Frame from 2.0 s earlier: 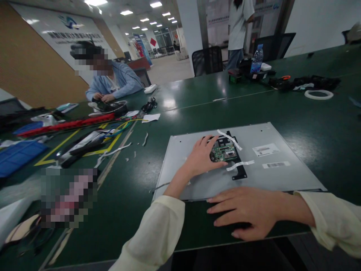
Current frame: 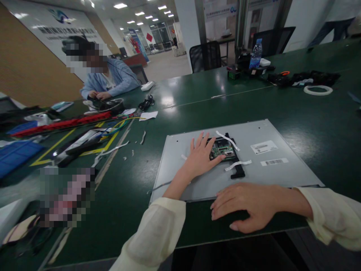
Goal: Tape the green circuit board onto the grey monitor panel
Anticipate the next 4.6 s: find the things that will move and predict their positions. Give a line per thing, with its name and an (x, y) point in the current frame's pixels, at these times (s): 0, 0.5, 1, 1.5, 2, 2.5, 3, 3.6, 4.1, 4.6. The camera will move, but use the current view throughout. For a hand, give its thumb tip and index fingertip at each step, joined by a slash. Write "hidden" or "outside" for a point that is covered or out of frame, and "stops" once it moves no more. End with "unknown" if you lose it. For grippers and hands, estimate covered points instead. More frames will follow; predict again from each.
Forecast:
left hand: (224, 157)/(217, 138) (222, 139)/(227, 132) (220, 141)/(226, 130) (220, 141)/(225, 130) (220, 141)/(224, 131) (220, 141)/(224, 131) (220, 141)/(224, 131) (220, 141)/(223, 129) (220, 141)/(223, 130) (220, 141)/(222, 135)
right hand: (235, 231)/(212, 223) (241, 151)/(233, 150) (240, 144)/(237, 136) (240, 145)/(237, 138) (240, 148)/(235, 143) (236, 144)/(232, 143) (232, 144)/(236, 146) (234, 139)/(237, 141) (237, 142)/(234, 136) (239, 144)/(235, 142)

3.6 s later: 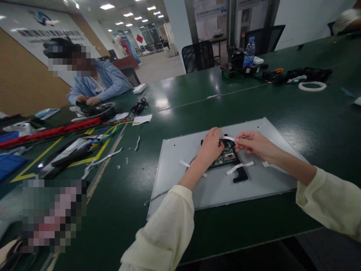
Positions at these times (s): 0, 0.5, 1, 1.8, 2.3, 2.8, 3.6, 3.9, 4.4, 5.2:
white tape strip: (229, 139) (230, 139) (229, 140) (229, 143) (230, 143) (231, 145) (235, 146) stops
white tape strip: (240, 166) (240, 166) (240, 166) (240, 166) (240, 166) (240, 166) (237, 167) (238, 168) (239, 154) (241, 164)
left hand: (220, 143)/(222, 131) (220, 143)/(222, 132) (220, 143)/(222, 137) (220, 143)/(222, 143) (233, 142)/(222, 144) (233, 143)/(222, 143) (233, 143)/(222, 142) (232, 143)/(222, 141) (239, 139)/(238, 145) (236, 166)/(232, 175)
right hand: (234, 141)/(237, 142) (238, 143)/(234, 137) (240, 146)/(235, 143) (238, 147)/(237, 143) (238, 148)/(236, 145) (242, 151)/(238, 150) (244, 167)/(246, 167) (245, 166)/(244, 165) (244, 155)/(244, 155) (248, 165)/(244, 160)

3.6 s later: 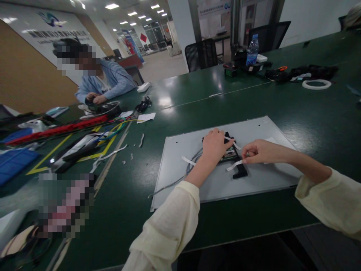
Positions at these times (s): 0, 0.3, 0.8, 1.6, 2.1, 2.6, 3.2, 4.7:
white tape strip: (237, 163) (237, 164) (238, 150) (240, 161) (239, 162) (239, 163) (237, 167) (237, 167)
white tape strip: (191, 162) (191, 162) (191, 162) (191, 162) (191, 162) (191, 162) (191, 162) (189, 176)
left hand: (233, 140)/(223, 139) (233, 140)/(223, 139) (238, 136)/(238, 142) (235, 162)/(231, 171) (235, 164)/(230, 168) (230, 166)/(225, 171) (224, 174)/(221, 182) (185, 161)/(180, 165)
right hand: (243, 163)/(245, 163) (244, 162)/(243, 161) (243, 151)/(243, 151) (247, 161)/(243, 157) (247, 160)/(245, 160) (250, 159)/(249, 158) (246, 154)/(243, 153) (205, 183)/(193, 180)

